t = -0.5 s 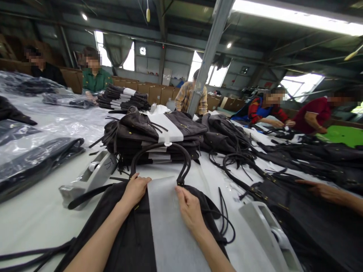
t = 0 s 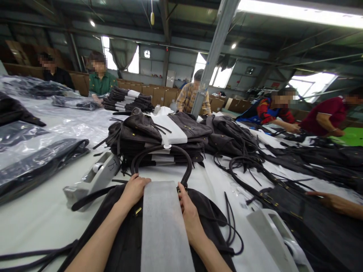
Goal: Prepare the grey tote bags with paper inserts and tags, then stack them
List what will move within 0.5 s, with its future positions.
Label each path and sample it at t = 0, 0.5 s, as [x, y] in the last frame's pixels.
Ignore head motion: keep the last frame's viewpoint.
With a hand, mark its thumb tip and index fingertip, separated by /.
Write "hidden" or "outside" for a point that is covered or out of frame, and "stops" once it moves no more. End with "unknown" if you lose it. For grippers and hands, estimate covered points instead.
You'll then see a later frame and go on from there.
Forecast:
white paper insert strip: [164, 229] [150, 221]
left hand: [147, 185]/[150, 187] [154, 183]/[161, 175]
right hand: [176, 204]/[180, 183] [165, 238]/[151, 234]

